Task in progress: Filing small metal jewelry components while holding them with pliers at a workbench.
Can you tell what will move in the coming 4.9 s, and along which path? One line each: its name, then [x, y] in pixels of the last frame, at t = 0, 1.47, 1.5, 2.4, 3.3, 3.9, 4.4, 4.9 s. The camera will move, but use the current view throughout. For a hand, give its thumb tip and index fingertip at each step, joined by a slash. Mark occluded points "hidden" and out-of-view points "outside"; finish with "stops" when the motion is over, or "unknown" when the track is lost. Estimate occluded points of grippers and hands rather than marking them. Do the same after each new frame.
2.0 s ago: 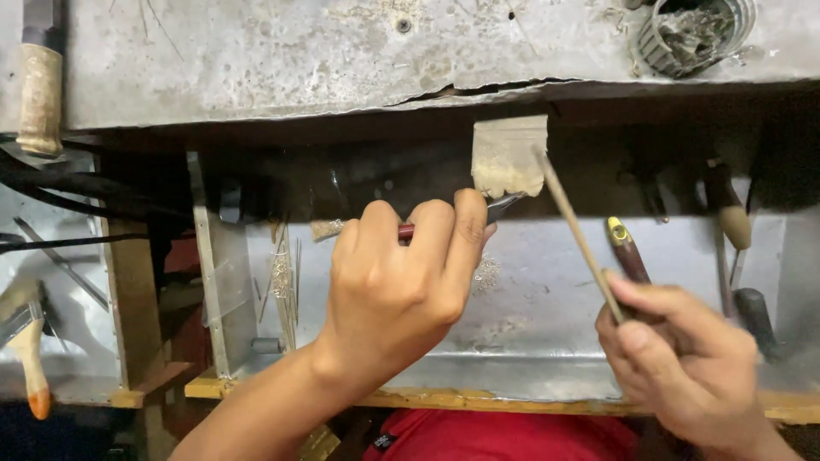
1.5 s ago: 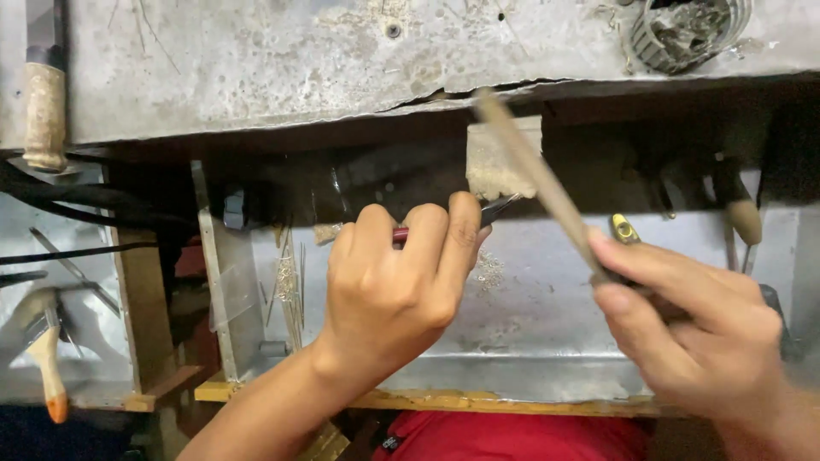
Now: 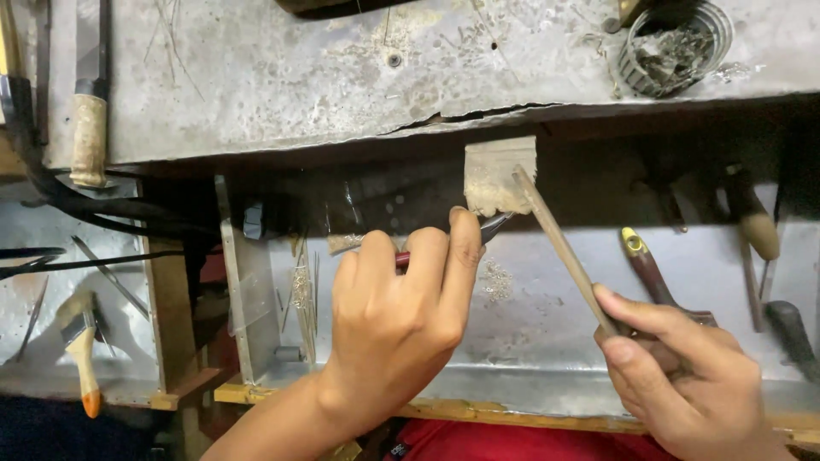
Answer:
flat metal file with black handle: [574, 269] [581, 284] [582, 295] [530, 234] [572, 294] [566, 285] [572, 295] [582, 296]
left hand: [444, 227]/[454, 216] [441, 224]/[451, 225] [439, 222]/[450, 225] [461, 229]/[452, 227] [452, 222]/[452, 224] [457, 231]/[454, 220] [467, 237]/[454, 220] [473, 245]/[453, 221]
right hand: [613, 344]/[606, 289] [618, 350]/[618, 296] [613, 361]/[612, 306] [572, 303]/[563, 259] [604, 359]/[602, 307] [601, 348]/[604, 301] [608, 356]/[611, 306] [623, 361]/[616, 308]

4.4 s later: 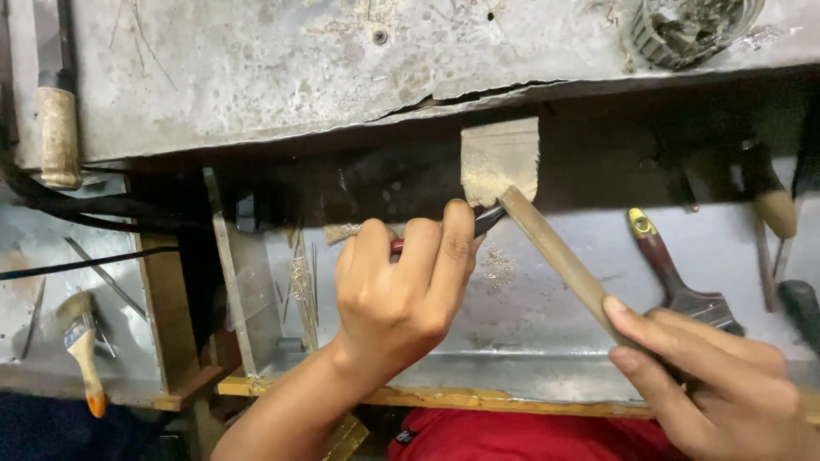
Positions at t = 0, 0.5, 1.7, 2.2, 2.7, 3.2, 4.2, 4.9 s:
flat metal file with black handle: [579, 282] [590, 282] [570, 264] [580, 278] [712, 176] [685, 223] [732, 283] [717, 262]
dark pliers with red handles: [447, 234] [445, 234] [443, 237] [442, 237] [464, 272] [493, 339] [485, 345] [484, 345]
left hand: [466, 229]/[452, 209] [473, 238]/[451, 210] [450, 224]/[447, 210] [451, 225]/[445, 210] [488, 264]/[479, 241] [529, 348]/[541, 313] [517, 342]/[540, 321] [512, 343]/[531, 309]
right hand: [617, 345]/[620, 293] [633, 349]/[625, 295] [606, 340]/[604, 286] [620, 344]/[617, 296] [586, 259]/[569, 244] [576, 307]/[560, 302] [551, 318]/[574, 310] [552, 310]/[545, 305]

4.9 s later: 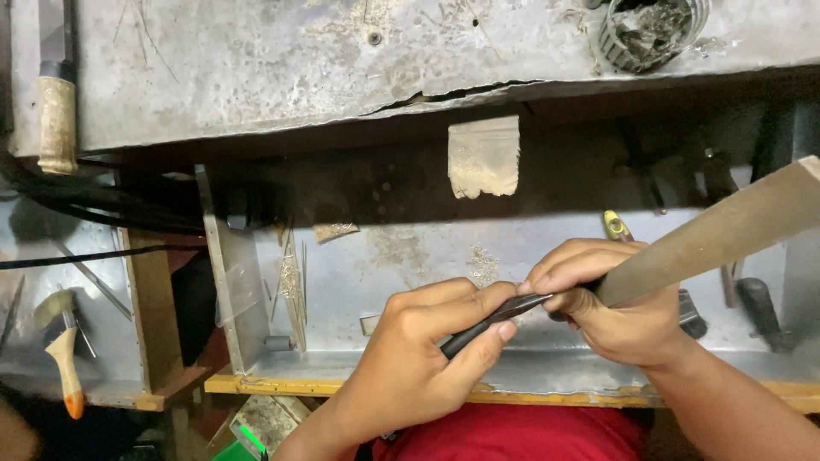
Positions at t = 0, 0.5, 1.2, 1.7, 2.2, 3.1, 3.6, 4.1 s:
flat metal file with black handle: [692, 248] [588, 233] [551, 216] [566, 271] [658, 246] [679, 279] [599, 252] [559, 263]
dark pliers with red handles: [482, 327] [446, 233] [431, 218] [435, 224] [487, 316] [502, 329] [450, 257] [444, 233]
left hand: [508, 324]/[526, 292] [468, 234]/[446, 205] [461, 212]/[429, 201] [461, 224]/[438, 205] [511, 317]/[532, 305] [520, 333]/[540, 312] [470, 260]/[455, 232] [471, 230]/[443, 205]
right hand: [545, 297]/[538, 292] [616, 320]/[613, 237] [595, 294]/[590, 246] [610, 349]/[587, 292] [561, 316]/[573, 285] [570, 323]/[565, 296] [624, 342]/[624, 259] [599, 340]/[587, 277]

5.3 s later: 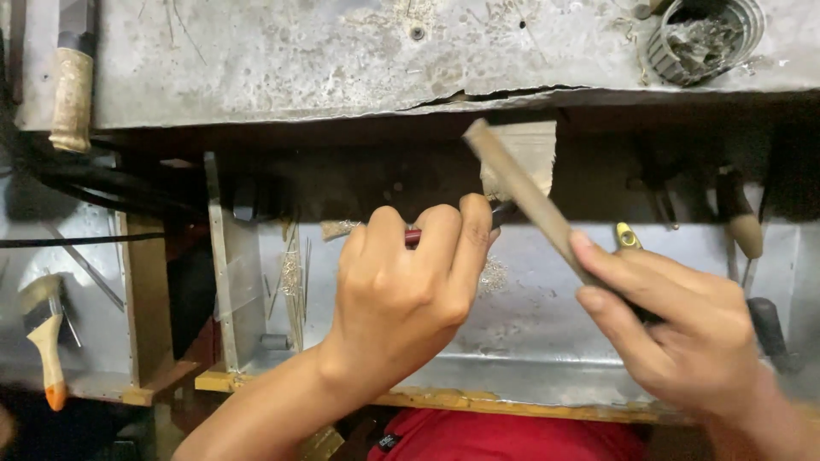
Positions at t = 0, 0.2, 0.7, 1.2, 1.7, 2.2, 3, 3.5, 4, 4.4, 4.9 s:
flat metal file with black handle: [550, 223] [594, 267] [593, 245] [613, 239] [606, 250] [587, 227] [622, 198] [594, 242] [525, 293] [502, 280] [493, 278]
dark pliers with red handles: [465, 227] [464, 226] [465, 225] [463, 233] [463, 229] [461, 224] [434, 249] [382, 306] [303, 221] [350, 220] [357, 218]
left hand: [482, 214]/[459, 212] [471, 203]/[455, 215] [490, 224]/[460, 203] [489, 233]/[458, 211] [489, 238]/[465, 203] [486, 231]/[472, 187] [453, 255]/[451, 210] [390, 312]/[393, 295] [318, 207]/[307, 175] [363, 207]/[358, 187] [372, 211]/[368, 192]
right hand: [590, 295]/[587, 242] [633, 352]/[618, 287] [625, 333]/[626, 265] [634, 316]/[642, 275] [632, 342]/[639, 270] [625, 316]/[622, 252] [616, 248]/[586, 207] [609, 251]/[595, 232] [523, 282]/[500, 273] [490, 269]/[479, 267] [482, 266]/[477, 263]

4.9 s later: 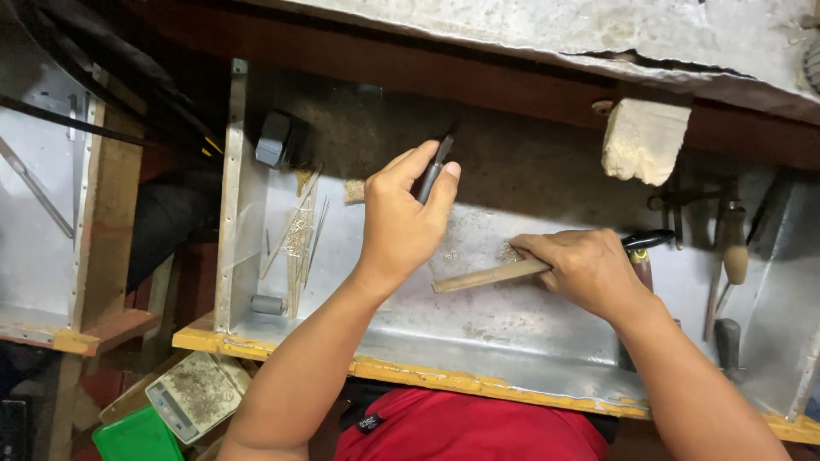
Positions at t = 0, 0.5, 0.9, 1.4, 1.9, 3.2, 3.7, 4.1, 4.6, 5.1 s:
flat metal file with black handle: [533, 266] [528, 273] [523, 281] [515, 292] [560, 281] [739, 253] [736, 248] [726, 245] [721, 238] [721, 196]
dark pliers with red handles: [429, 177] [430, 177] [433, 181] [438, 181] [475, 205] [547, 276] [546, 276] [544, 269] [543, 272] [568, 241]
left hand: [451, 171]/[446, 151] [449, 167]/[441, 150] [453, 171]/[443, 153] [456, 181]/[448, 162] [488, 204]/[503, 156] [545, 278]/[605, 239] [544, 279]/[604, 238] [547, 270]/[591, 231] [538, 269]/[590, 233] [586, 253]/[596, 205]
right hand: [523, 253]/[519, 249] [514, 263]/[515, 255] [507, 270]/[506, 266] [513, 282]/[507, 282] [556, 246]/[556, 242] [607, 254]/[609, 247] [625, 248]/[602, 247] [603, 238]/[606, 233] [598, 238]/[594, 240] [667, 237]/[664, 194]

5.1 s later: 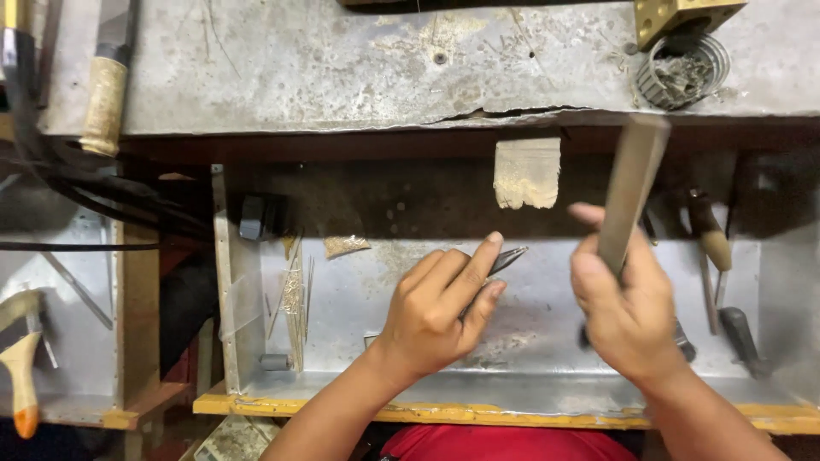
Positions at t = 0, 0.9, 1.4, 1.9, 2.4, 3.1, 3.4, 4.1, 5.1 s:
flat metal file with black handle: [624, 205] [576, 263] [573, 274] [583, 267] [570, 244] [577, 277] [581, 294] [599, 289] [553, 224]
dark pliers with red handles: [478, 275] [486, 225] [486, 223] [484, 223] [482, 221] [488, 230] [489, 223] stops
left hand: [496, 283]/[496, 238] [500, 222]/[498, 202] [489, 213]/[496, 200] [491, 205]/[493, 202] [482, 203]/[492, 200] [503, 233]/[502, 208] [509, 226]/[494, 203] [512, 222]/[493, 198] [517, 227]/[494, 199]
right hand: [583, 252]/[580, 211] [608, 315]/[611, 276] [608, 325]/[608, 291] [624, 314]/[616, 271] [612, 296]/[601, 258] [613, 341]/[580, 283] [630, 361]/[605, 311] [647, 351]/[621, 299] [600, 284]/[588, 241]

